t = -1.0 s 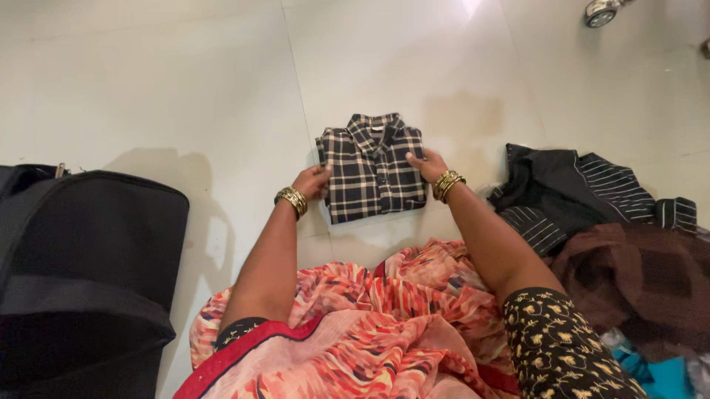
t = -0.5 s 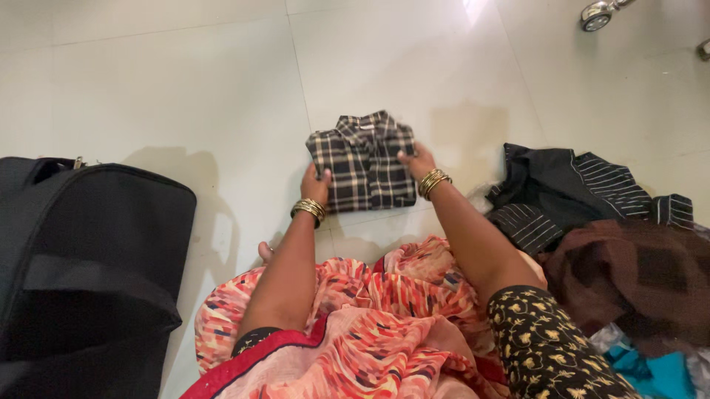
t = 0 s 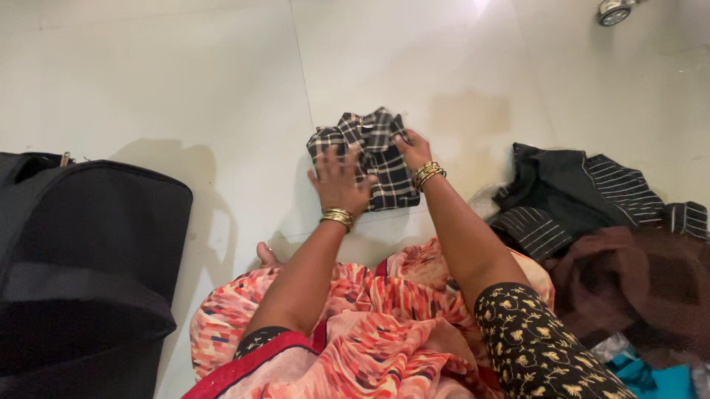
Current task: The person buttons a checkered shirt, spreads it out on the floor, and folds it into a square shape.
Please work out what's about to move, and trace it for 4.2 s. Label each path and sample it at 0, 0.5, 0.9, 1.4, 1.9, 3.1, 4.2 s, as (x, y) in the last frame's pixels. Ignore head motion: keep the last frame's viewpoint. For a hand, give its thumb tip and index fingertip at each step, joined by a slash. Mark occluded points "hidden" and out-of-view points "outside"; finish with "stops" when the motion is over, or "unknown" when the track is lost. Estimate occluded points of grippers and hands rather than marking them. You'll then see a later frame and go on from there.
black and cream checkered shirt: (365, 164) (360, 167) (364, 170) (361, 175) (352, 178) (353, 184) (348, 178)
left hand: (375, 177)/(352, 146) (388, 201)/(375, 171) (391, 205)/(375, 175) (391, 214)/(376, 180) (385, 223)/(365, 185) (346, 181)/(341, 169) (380, 197)/(366, 173)
right hand: (395, 138)/(401, 132) (396, 129)/(403, 117) (325, 147)/(324, 133) (332, 129)/(335, 115) (373, 200)/(374, 163) (355, 187)/(364, 166) (377, 152)/(369, 126)

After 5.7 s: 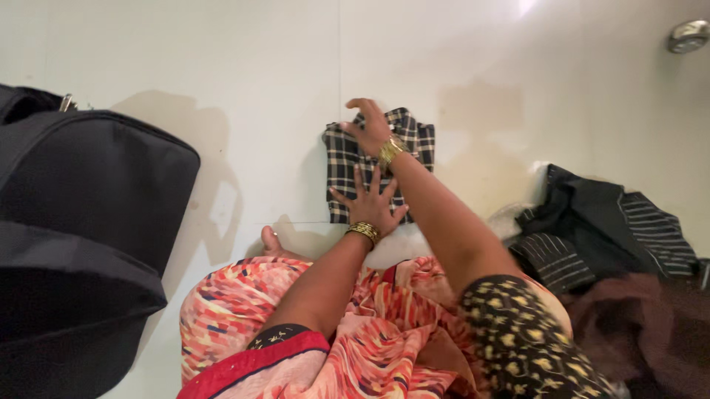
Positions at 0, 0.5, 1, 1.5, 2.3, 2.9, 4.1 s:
black and cream checkered shirt: (378, 170) (377, 169) (379, 174) (387, 173) (385, 174) (383, 172) (386, 183)
left hand: (405, 210)/(395, 177) (406, 209)/(395, 173) (406, 212)/(398, 177) (407, 215)/(403, 186) (412, 213)/(401, 178) (412, 211)/(402, 176) (343, 184)/(329, 190)
right hand: (341, 123)/(346, 104) (399, 163)/(403, 147) (427, 130)/(435, 116) (370, 117)/(384, 113) (415, 146)/(420, 139) (394, 114)/(401, 107) (434, 191)/(440, 205)

